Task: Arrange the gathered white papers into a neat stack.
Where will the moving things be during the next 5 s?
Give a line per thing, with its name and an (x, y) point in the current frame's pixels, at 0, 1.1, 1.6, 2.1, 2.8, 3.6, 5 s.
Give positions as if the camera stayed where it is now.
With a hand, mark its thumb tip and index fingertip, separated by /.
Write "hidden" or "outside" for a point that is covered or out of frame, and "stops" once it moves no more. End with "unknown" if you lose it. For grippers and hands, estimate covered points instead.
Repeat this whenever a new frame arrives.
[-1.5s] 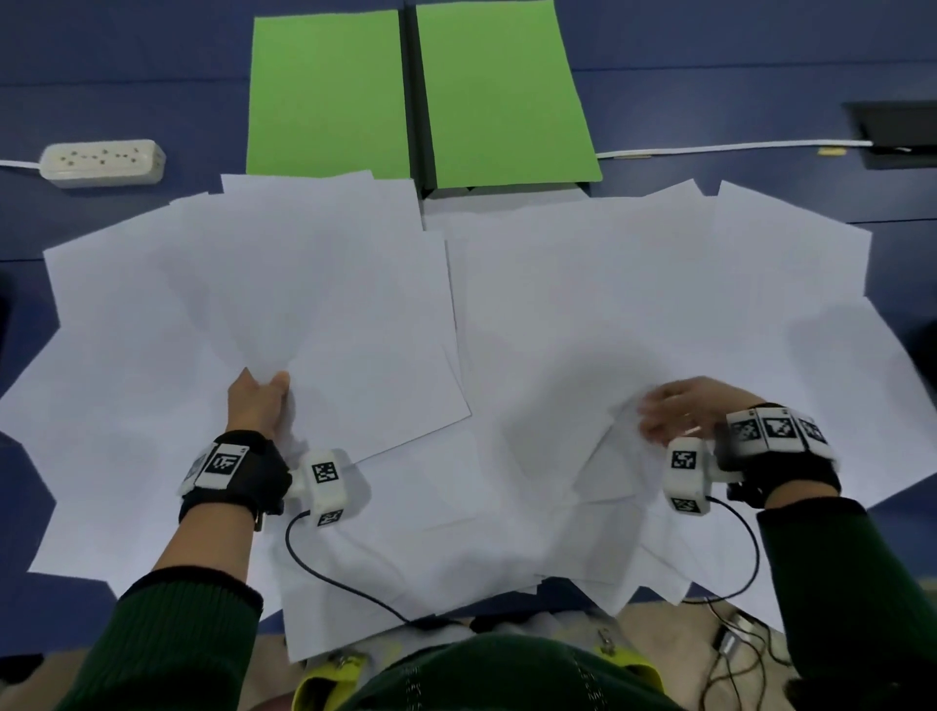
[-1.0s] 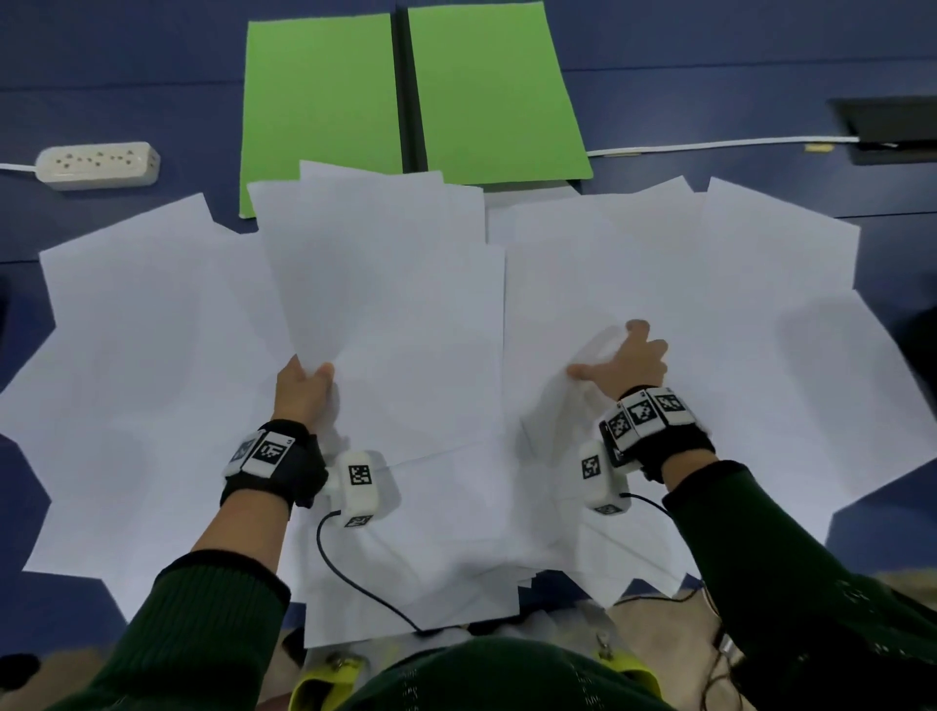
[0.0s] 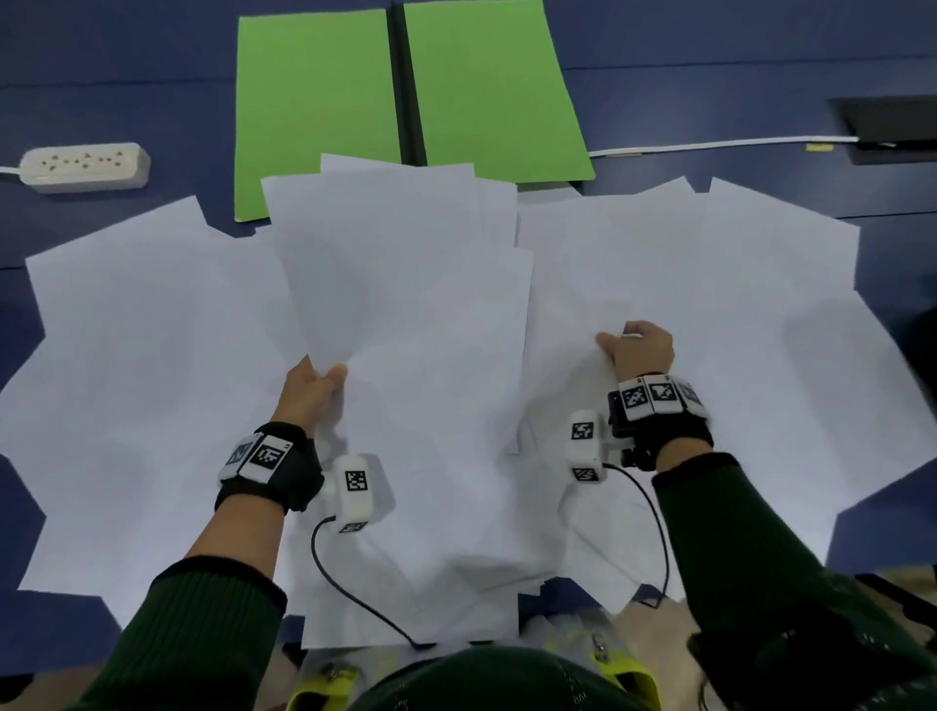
stack of white papers: (410, 330) (428, 350) (448, 353) (463, 371) (503, 379) (545, 377) (532, 356)
left hand: (341, 366)/(341, 357) (359, 362)/(348, 361) (375, 347)/(362, 351) (406, 366)/(390, 342) (398, 389)/(381, 402) (369, 330)/(383, 333) (424, 355)/(425, 320)
right hand: (605, 335)/(615, 331) (558, 369)/(577, 348) (569, 386)/(571, 386) (548, 370)/(554, 366) (558, 357)/(568, 360) (595, 391)/(594, 380) (589, 357)/(595, 354)

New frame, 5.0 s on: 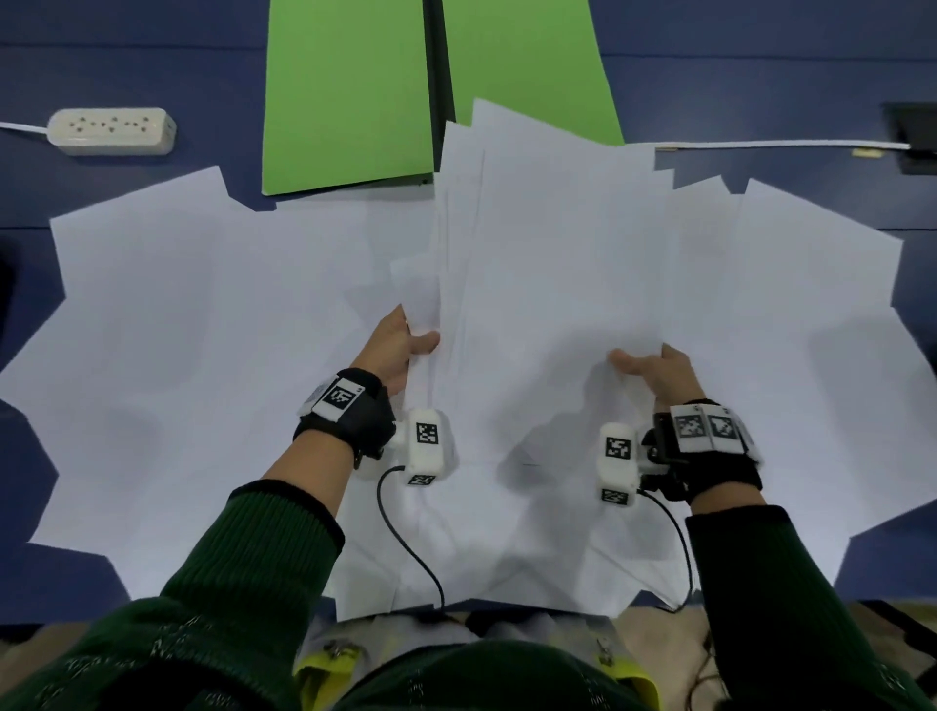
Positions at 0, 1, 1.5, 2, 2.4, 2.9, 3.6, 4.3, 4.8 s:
stack of white papers: (548, 352) (549, 364) (504, 342) (515, 347) (621, 353) (569, 382) (566, 374) (502, 344) (599, 308)
left hand: (437, 342)/(441, 307) (413, 303)/(407, 298) (391, 290)/(399, 291) (377, 266)/(385, 251) (429, 346)/(354, 299) (428, 345)/(394, 321) (452, 347)/(436, 318) (393, 294)/(415, 287) (407, 322)/(370, 293)
right hand: (606, 357)/(612, 355) (620, 365)/(624, 350) (588, 319)/(586, 259) (582, 279)/(589, 267) (668, 319)/(694, 291) (614, 336)/(647, 318) (629, 330)/(660, 316) (570, 288)/(577, 216) (659, 273)/(671, 256)

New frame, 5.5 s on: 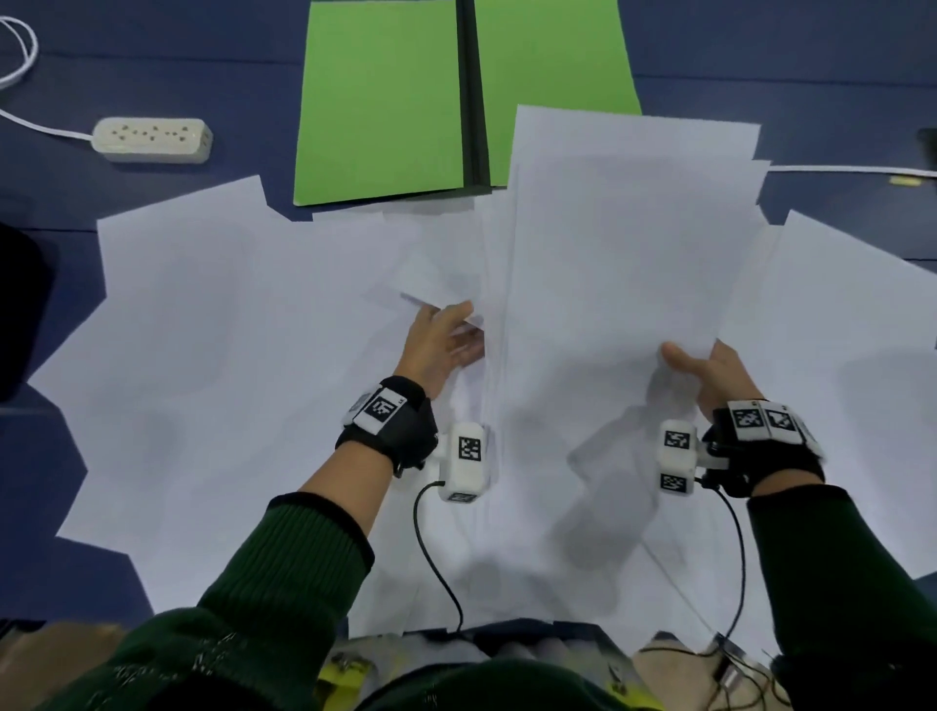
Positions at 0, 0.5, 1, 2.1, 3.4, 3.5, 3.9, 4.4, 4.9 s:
stack of white papers: (612, 344) (640, 350) (504, 365) (485, 374) (424, 381) (417, 381) (447, 335) (410, 378) (403, 374)
left hand: (478, 305)/(456, 309) (329, 301)/(340, 307) (395, 319)/(383, 315) (372, 315)/(378, 326) (249, 371)/(156, 374) (237, 368)/(157, 379) (239, 373)/(198, 363) (300, 341)/(268, 334) (329, 351)/(305, 321)
right hand: (664, 347)/(658, 341) (689, 342)/(691, 334) (578, 333)/(611, 294) (545, 365)/(556, 327) (487, 361)/(508, 341) (479, 356)/(499, 335) (507, 323)/(544, 316) (484, 349)/(528, 321) (470, 342)/(476, 335)

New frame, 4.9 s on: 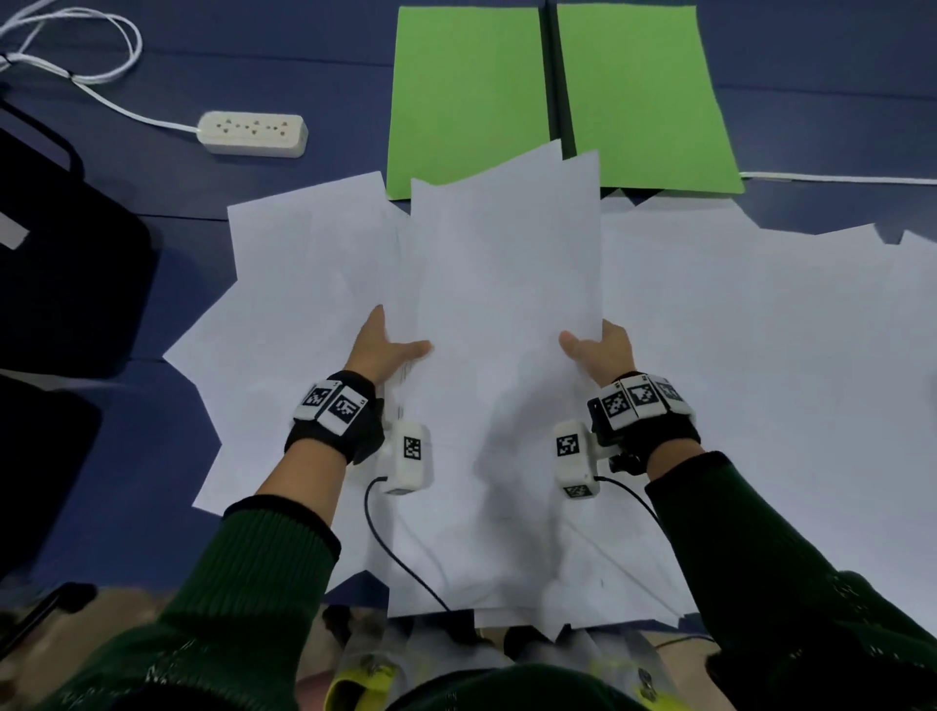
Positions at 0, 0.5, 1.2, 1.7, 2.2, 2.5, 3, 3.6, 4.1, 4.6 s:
stack of white papers: (495, 367) (504, 348) (505, 372) (613, 350) (634, 327) (674, 318) (659, 285) (646, 312) (711, 227) (699, 219)
single white paper sheet: hidden hidden hidden (456, 400) (466, 377) (459, 345) (457, 319) (466, 338) (460, 318) (316, 142)
left hand: (429, 341)/(400, 311) (404, 336)/(414, 315) (437, 290)/(412, 295) (442, 371)/(430, 359) (462, 346)/(416, 325) (406, 328)/(376, 319) (421, 307)/(411, 302) (389, 321)/(366, 311) (395, 318)/(400, 301) (271, 227)/(223, 218)
right hand: (563, 337)/(565, 332) (565, 329)/(572, 321) (541, 352)/(554, 345) (665, 327)/(700, 325) (669, 321)/(675, 332) (730, 321)/(728, 305) (719, 304)/(698, 288) (718, 295)/(729, 275) (811, 239)/(783, 203) (803, 242)/(767, 208)

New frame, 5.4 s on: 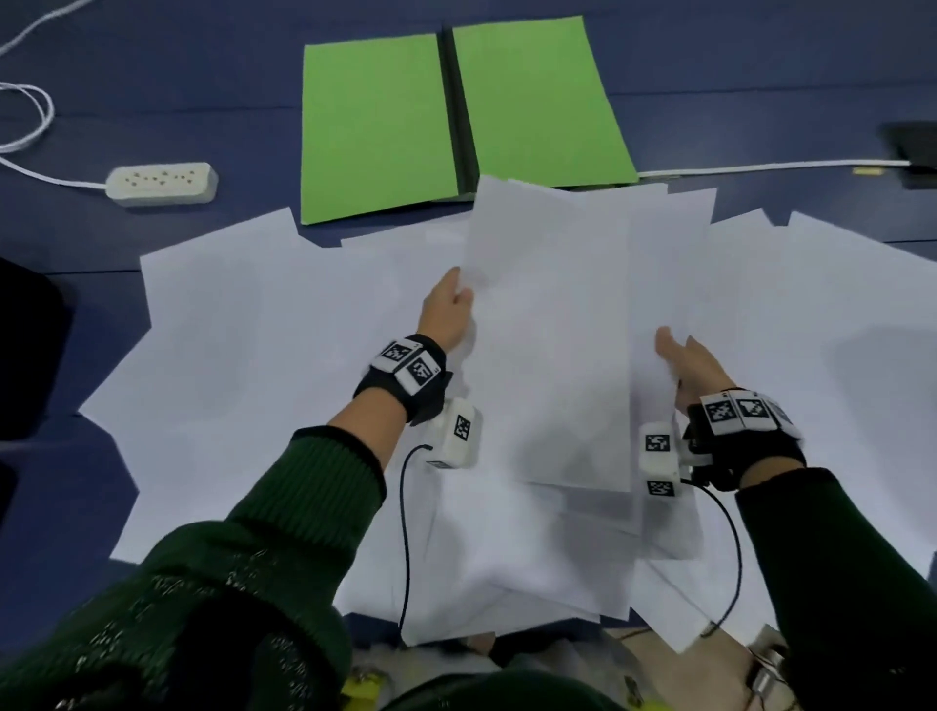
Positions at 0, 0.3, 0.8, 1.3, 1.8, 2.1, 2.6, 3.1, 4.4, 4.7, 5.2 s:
stack of white papers: (578, 367) (581, 365) (584, 327) (543, 375) (575, 352) (483, 332) (477, 323) (583, 349) (583, 368) (599, 354) (655, 362)
left hand: (465, 294)/(458, 276) (519, 312)/(486, 291) (428, 289)/(373, 293) (441, 320)/(426, 322) (348, 350)/(350, 342) (339, 321)/(343, 325) (332, 282)/(343, 254) (469, 413)/(419, 382) (577, 293)/(609, 256) (584, 452)/(599, 456) (453, 323)/(386, 304)
right hand: (655, 317)/(644, 331) (619, 373)/(634, 349) (635, 350)/(648, 340) (606, 370)/(604, 361) (623, 353)/(627, 353) (560, 317)/(571, 284) (549, 270)/(558, 265) (634, 319)/(649, 318) (638, 368)/(646, 379) (677, 346)/(649, 370) (689, 389)/(724, 380)

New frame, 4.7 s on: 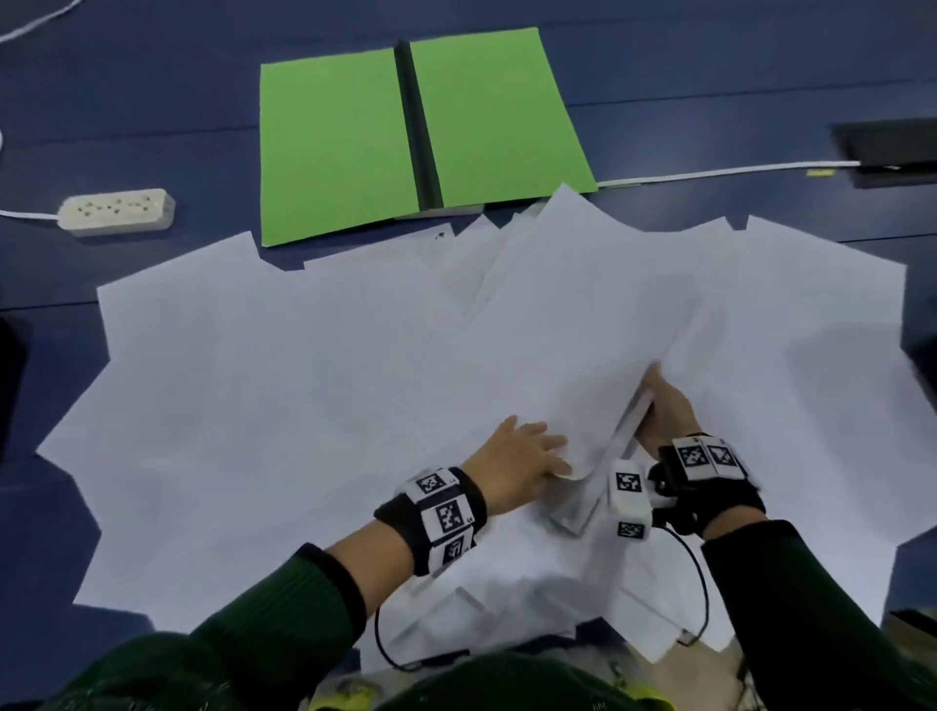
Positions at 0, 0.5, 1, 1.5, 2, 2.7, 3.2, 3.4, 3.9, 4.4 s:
stack of white papers: (564, 367) (623, 370) (489, 384) (410, 401) (383, 387) (314, 436) (251, 453) (237, 447) (220, 470) (134, 413)
left hand: (551, 467)/(568, 469) (418, 341)/(351, 325) (320, 380)/(265, 393) (272, 397)/(237, 401) (267, 407)/(267, 409) (176, 470)/(123, 502) (120, 487)/(129, 483) (105, 489)/(129, 481) (157, 485)/(148, 460) (81, 464)/(63, 451)
right hand: (640, 355)/(615, 380) (655, 397)/(691, 385) (555, 369)/(564, 345) (455, 362)/(469, 343) (444, 364)/(438, 371) (355, 369)/(365, 343) (310, 407)/(324, 386) (306, 404)/(322, 397) (270, 429)/(304, 400) (342, 328)/(372, 319)

